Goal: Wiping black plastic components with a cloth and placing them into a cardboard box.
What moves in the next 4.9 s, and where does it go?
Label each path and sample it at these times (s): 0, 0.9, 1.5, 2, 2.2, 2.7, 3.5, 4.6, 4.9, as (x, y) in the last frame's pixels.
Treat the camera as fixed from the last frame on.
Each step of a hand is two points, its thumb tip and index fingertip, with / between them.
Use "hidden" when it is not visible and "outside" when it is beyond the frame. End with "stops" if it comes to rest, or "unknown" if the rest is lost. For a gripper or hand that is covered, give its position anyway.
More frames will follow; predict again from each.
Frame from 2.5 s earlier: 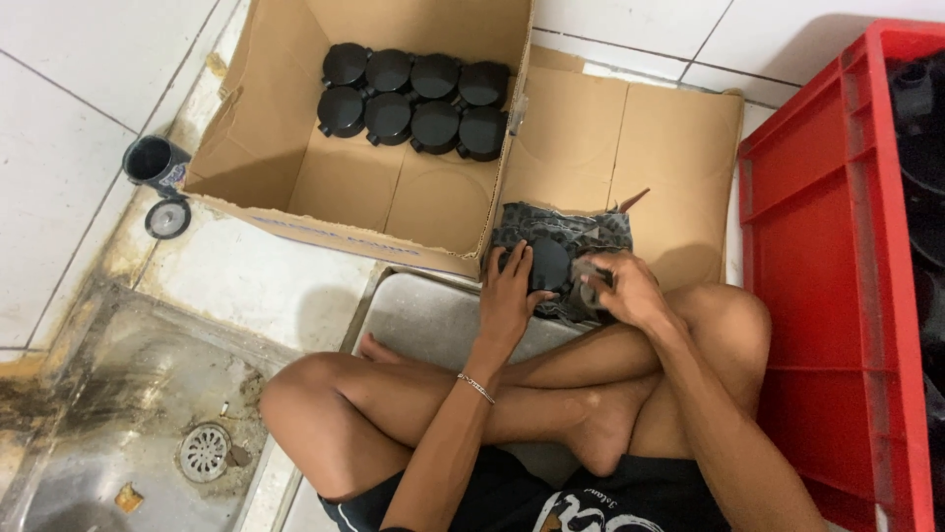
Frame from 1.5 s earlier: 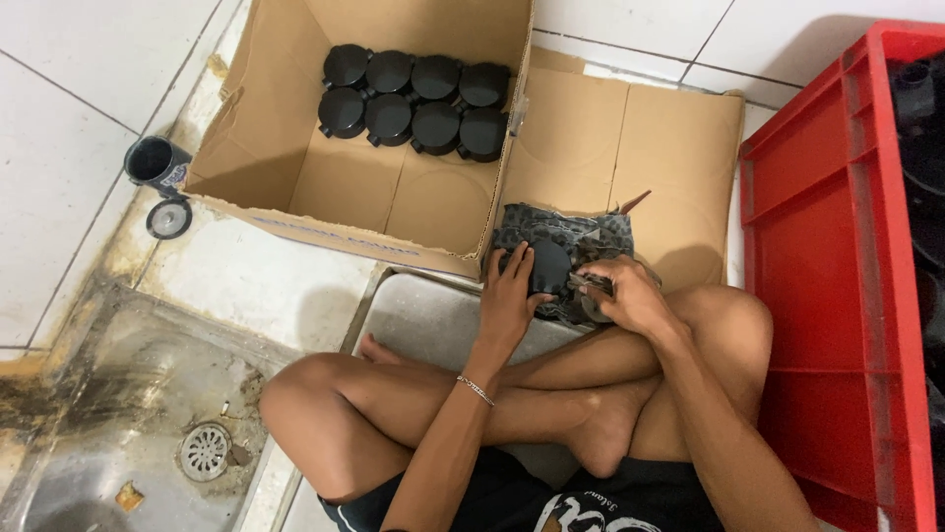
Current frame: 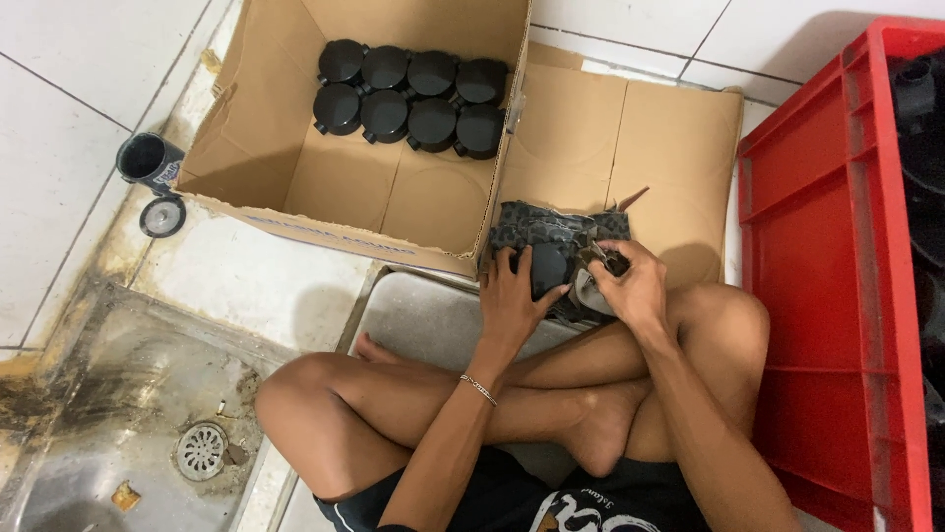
left hand: (566, 286)/(528, 247) (546, 297)/(542, 255) (562, 299)/(535, 256) (562, 296)/(536, 255) (560, 296)/(533, 255) (562, 303)/(534, 256) (558, 300)/(534, 256) (561, 291)/(516, 256) (559, 289)/(516, 273)
right hand: (596, 262)/(599, 245) (583, 272)/(575, 256) (601, 252)/(599, 235) (593, 270)/(582, 251) (592, 271)/(575, 259) (589, 268)/(570, 255) (595, 269)/(569, 255) (581, 281)/(591, 269) (588, 271)/(587, 254)

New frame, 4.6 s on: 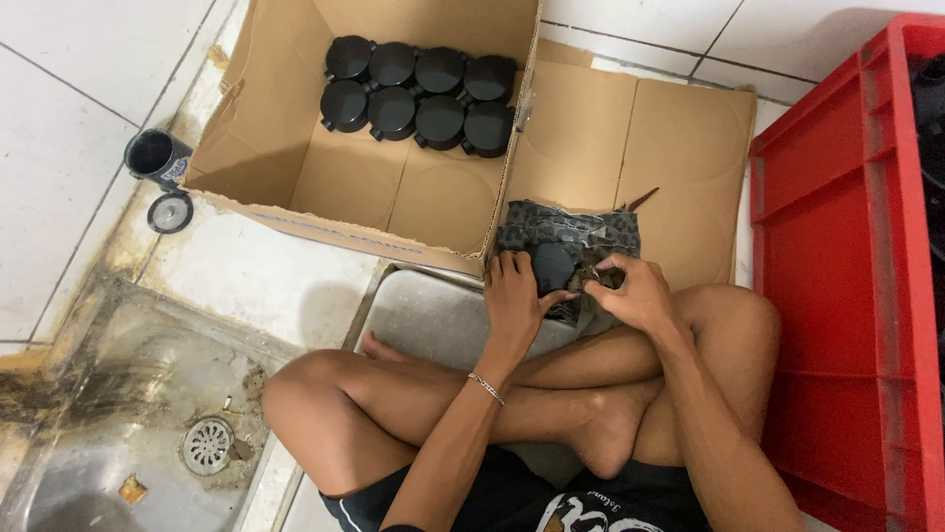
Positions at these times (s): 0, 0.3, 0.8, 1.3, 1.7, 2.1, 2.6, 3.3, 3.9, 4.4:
right hand: (589, 283)/(600, 271) (597, 273)/(595, 255) (592, 265)/(599, 255) (603, 288)/(583, 259) (595, 290)/(577, 264) (610, 272)/(593, 241) (604, 296)/(583, 274) (602, 295)/(583, 275) (608, 275)/(592, 248) (603, 292)/(587, 268)

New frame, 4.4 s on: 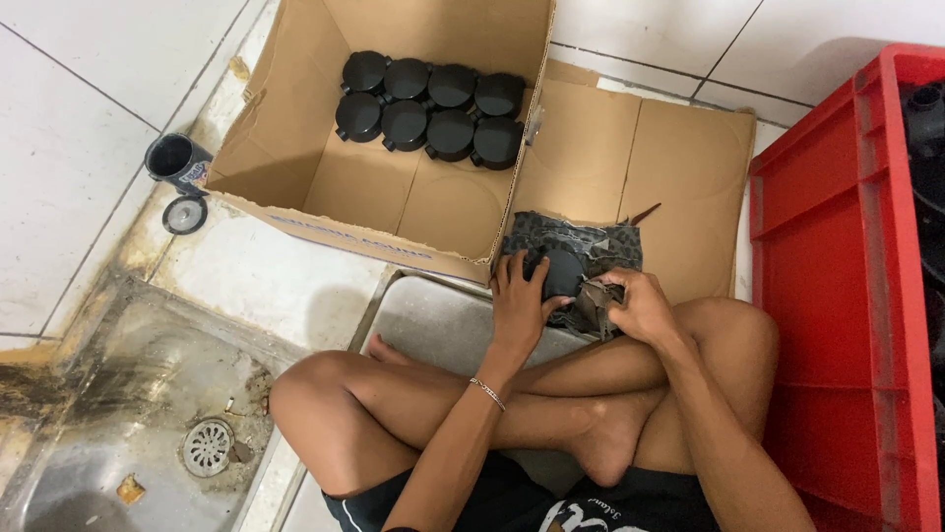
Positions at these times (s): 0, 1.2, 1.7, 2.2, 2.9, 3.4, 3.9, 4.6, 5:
right hand: (606, 301)/(590, 278) (607, 307)/(589, 291) (609, 293)/(593, 269) (598, 298)/(591, 272) (600, 278)/(610, 264) (593, 292)/(599, 286) (593, 273)/(602, 262) (597, 295)/(587, 271) (600, 290)/(586, 272)

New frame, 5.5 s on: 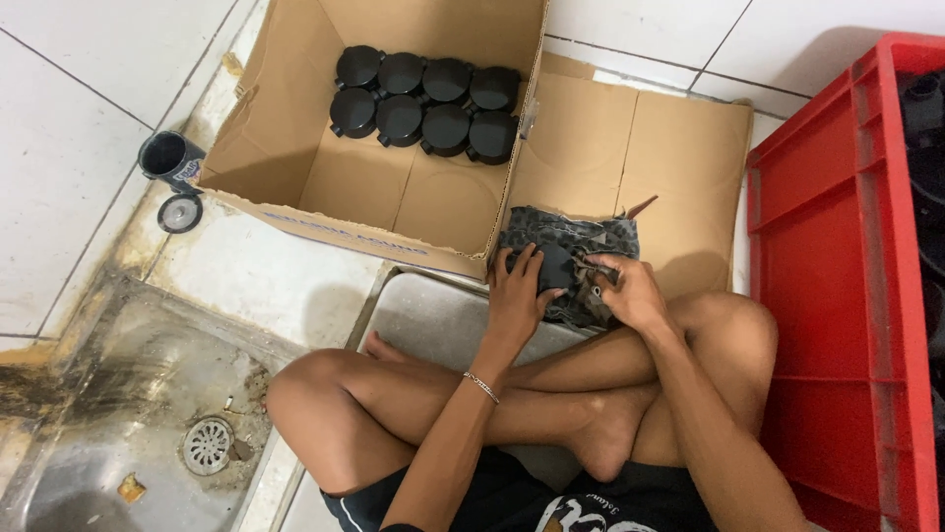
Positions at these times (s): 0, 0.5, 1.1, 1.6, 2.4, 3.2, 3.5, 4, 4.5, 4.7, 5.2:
left hand: (561, 287)/(540, 255) (560, 286)/(540, 254) (576, 291)/(544, 253) (577, 288)/(543, 254) (574, 305)/(541, 257) (567, 298)/(543, 257) (568, 299)/(543, 258) (565, 298)/(543, 258) (567, 294)/(541, 257) (569, 298)/(543, 258) (574, 291)/(537, 252)
right hand: (600, 281)/(586, 261) (599, 288)/(581, 275) (609, 275)/(607, 258) (603, 277)/(602, 262) (598, 276)/(587, 261) (597, 264)/(593, 251) (578, 271)/(582, 252) (590, 281)/(588, 263) (594, 279)/(589, 259) (592, 268)/(587, 253) (604, 273)/(603, 269)

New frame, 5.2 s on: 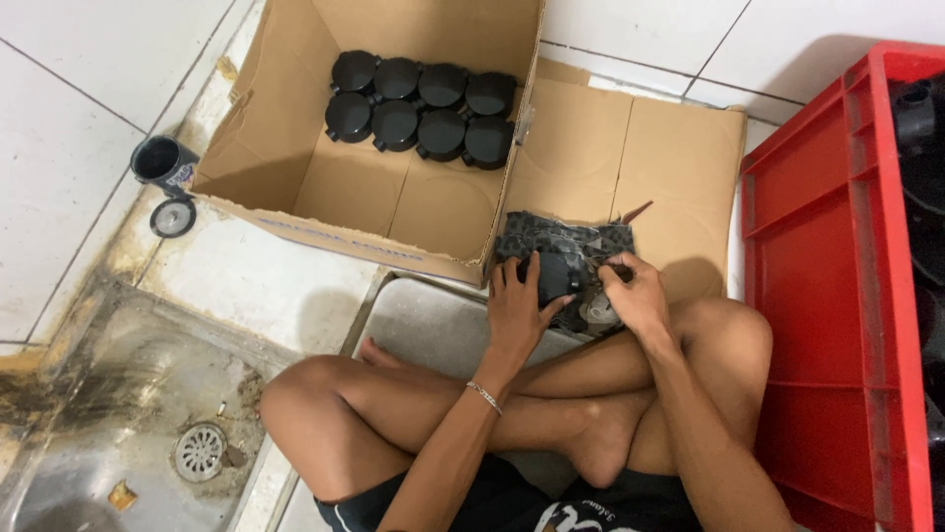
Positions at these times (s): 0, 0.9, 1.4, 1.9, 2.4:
dirty grey-brown wiping cloth: (600, 299) (589, 308) (596, 296) (583, 279) (559, 276)
left hand: (570, 297)/(534, 257) (564, 298)/(524, 263) (561, 296)/(526, 259) (562, 298)/(527, 261) (552, 302)/(525, 274)
right hand: (600, 278)/(599, 274) (586, 291)/(588, 279) (600, 275)/(603, 261) (585, 267)/(576, 249) (546, 285)/(532, 262)

